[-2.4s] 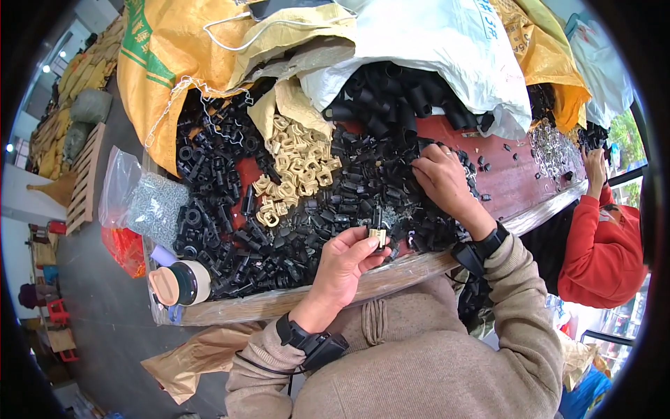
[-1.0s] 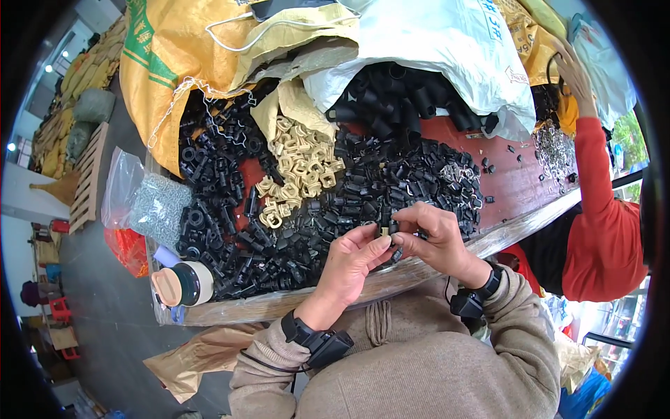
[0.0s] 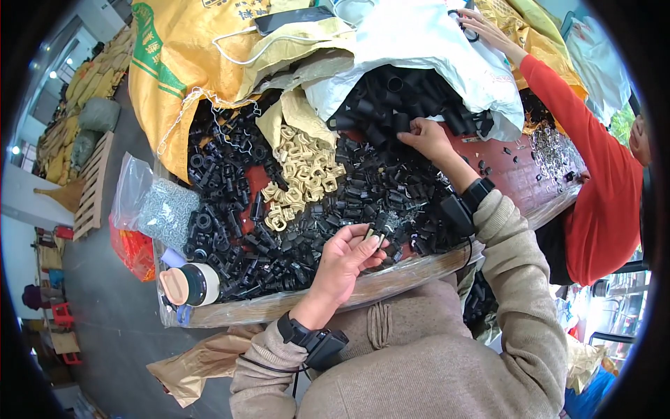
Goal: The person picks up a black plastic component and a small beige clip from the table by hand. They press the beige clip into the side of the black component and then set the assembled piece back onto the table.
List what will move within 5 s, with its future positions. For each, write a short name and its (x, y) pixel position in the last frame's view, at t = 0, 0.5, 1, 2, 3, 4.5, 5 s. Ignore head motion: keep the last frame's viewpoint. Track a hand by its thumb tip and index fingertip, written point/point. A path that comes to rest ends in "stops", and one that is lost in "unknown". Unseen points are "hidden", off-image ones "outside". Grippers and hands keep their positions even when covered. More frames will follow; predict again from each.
black plastic inner component: (378, 229) (348, 220) (364, 233) (356, 252) hidden hidden hidden
beige plastic clip: (374, 238) (349, 221) (362, 235) hidden hidden hidden hidden
black slotted plastic tube: (402, 125) (395, 137) (393, 228) (385, 257) (510, 250) hidden hidden
left hand: (372, 238)/(375, 228) (345, 220)/(346, 210) (361, 235)/(362, 223) (359, 251)/(354, 233) (283, 204)/(272, 191) (365, 254)/(359, 253) (365, 254)/(360, 254)
right hand: (401, 138)/(412, 134) (395, 152)/(400, 130) (403, 238)/(390, 215) (392, 279)/(374, 238) (504, 259)/(505, 241) (419, 222)/(422, 219) (412, 223)/(417, 221)

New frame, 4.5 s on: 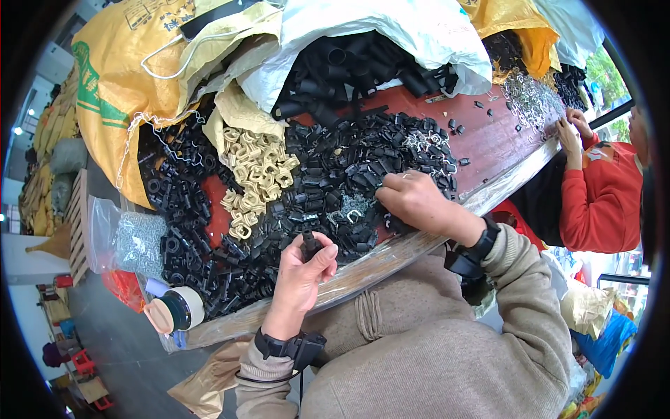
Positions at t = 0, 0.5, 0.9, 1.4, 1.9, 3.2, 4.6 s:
black plastic inner component: (310, 245) (313, 245) (314, 243) (341, 233) (360, 232) (365, 253) (350, 245)
left hand: (333, 247)/(328, 247) (334, 247)/(330, 247) (336, 243)/(333, 243) (343, 239)/(350, 215) (347, 240)/(356, 224) (351, 258)/(364, 247) (338, 251)/(349, 240)
right hand: (391, 198)/(393, 195) (384, 200)/(388, 197) (379, 203)/(384, 199) (372, 222)/(376, 231) (370, 247)/(370, 239) (385, 270)/(370, 259) (413, 143)/(414, 136)

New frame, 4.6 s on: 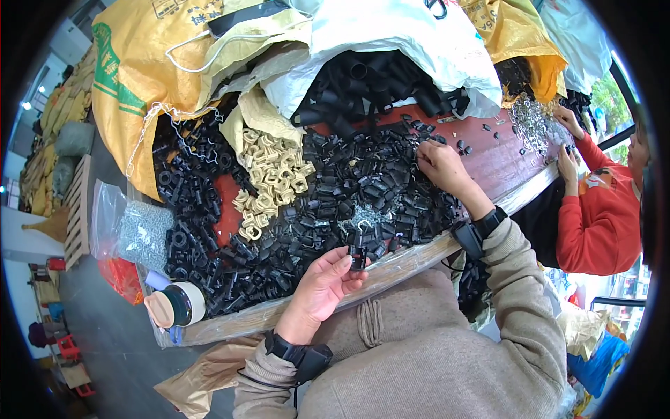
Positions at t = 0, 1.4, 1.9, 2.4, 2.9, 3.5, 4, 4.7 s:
black plastic inner component: (357, 253) (354, 240) (350, 240) (362, 245) (363, 251) (264, 237) (283, 225) (368, 268)
small bent metal wire clip: hidden (369, 239) (366, 245) (366, 251) (365, 260) hidden hidden hidden
left hand: (345, 259)/(355, 249) (341, 246)/(356, 233) (336, 244)/(353, 235) (348, 252)/(359, 243) (353, 258)/(362, 251) (272, 244)/(257, 226) (294, 249)/(285, 223) (365, 285)/(365, 253)
right hand: (420, 160)/(422, 154) (375, 238)/(383, 241) (373, 241)/(378, 236) (373, 244)/(378, 244) (376, 256)/(378, 252) (369, 262)/(376, 253) (366, 255)/(369, 253) (368, 231)/(358, 234)

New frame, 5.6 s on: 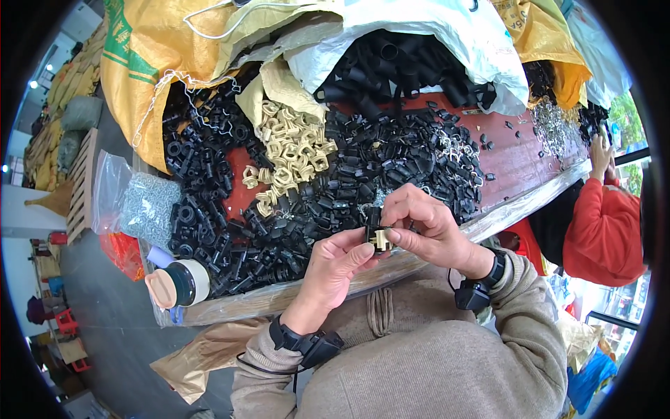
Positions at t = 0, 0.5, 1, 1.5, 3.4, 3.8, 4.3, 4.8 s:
black plastic inner component: (375, 230) (382, 236) (382, 243) (379, 241) (373, 232) (363, 226) (333, 219) (367, 229)
beige plastic clip: (381, 240) (386, 243) (385, 242) (381, 242) (368, 243) (359, 237) (332, 225) (358, 236)
black slotted plastic tube: hidden hidden hidden hidden hidden hidden (397, 110) (402, 225)
left hand: (367, 244)/(373, 228) (371, 246)/(381, 237) (366, 244)/(377, 247) (364, 243)/(375, 244) (367, 247)/(380, 240) (354, 238)/(361, 222) (328, 227)/(333, 213) (352, 236)/(358, 217)
right hand: (389, 234)/(388, 228) (393, 240)/(399, 236) (393, 233)/(396, 237) (385, 237)/(390, 239) (394, 242)/(397, 217) (383, 85)/(393, 82) (400, 127)/(388, 101) (402, 242)/(392, 208)

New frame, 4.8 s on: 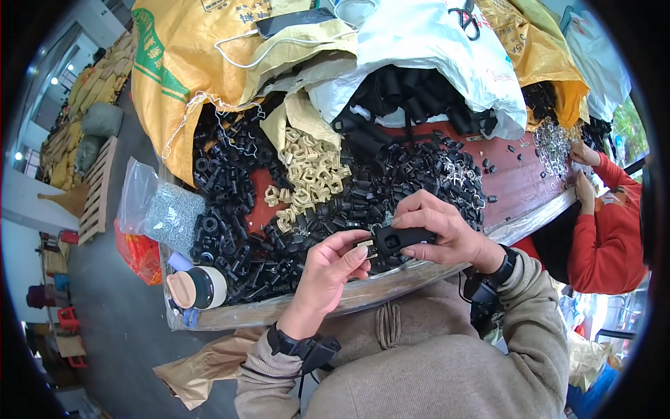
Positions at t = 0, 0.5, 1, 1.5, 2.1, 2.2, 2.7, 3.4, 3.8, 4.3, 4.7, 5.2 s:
black slotted plastic tube: (405, 239) (396, 253) (390, 254) (403, 273) (402, 269) (402, 269) (403, 270) (399, 268) (401, 268) (406, 270) (406, 284) (403, 288)
left hand: (361, 248)/(367, 233) (366, 257)/(368, 240) (367, 254)/(365, 238) (381, 267)/(368, 232) (391, 282)/(367, 230) (394, 282)/(366, 230) (393, 280)/(365, 233) (388, 277)/(372, 237) (389, 274)/(372, 237) (392, 278)/(374, 237) (363, 233)/(367, 212) (392, 222)/(405, 206)
right hand: (405, 254)/(396, 223) (394, 270)/(388, 243) (390, 273)/(383, 236) (415, 313)/(361, 257) (437, 296)/(367, 249) (438, 285)/(369, 248) (431, 287)/(374, 248) (423, 273)/(377, 243) (426, 271)/(379, 245) (429, 282)/(385, 250) (427, 312)/(384, 272) (421, 312)/(388, 283)

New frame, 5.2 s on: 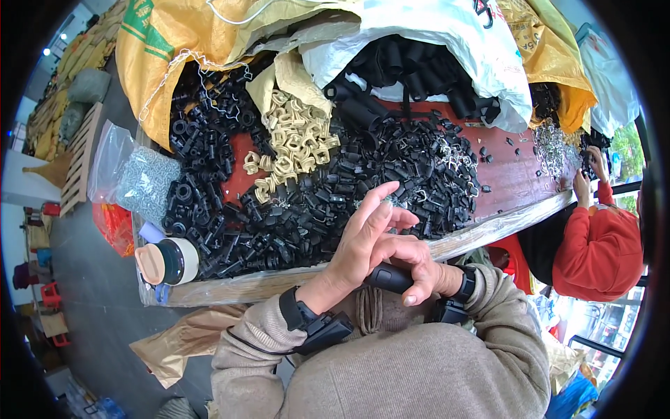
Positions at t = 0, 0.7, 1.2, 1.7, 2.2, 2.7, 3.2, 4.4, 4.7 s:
black plastic inner component: hidden hidden (255, 173) (318, 206) (331, 211) (363, 226) (368, 224) (390, 225) (390, 231)
left hand: (382, 203)/(397, 187) (239, 162)/(229, 147) (253, 176)/(252, 160) (306, 199)/(304, 190) (314, 202)/(331, 207) (352, 222)/(363, 221) (358, 226)/(367, 223) (376, 231)/(384, 221) (382, 240)/(389, 232)
right hand: (408, 306)/(373, 269) (481, 297)/(484, 276) (413, 214)/(413, 206) (411, 211)/(411, 205) (413, 211)/(412, 206) (415, 208)/(415, 204) (407, 212)/(409, 208) (396, 239)/(398, 233) (397, 246)/(400, 242)

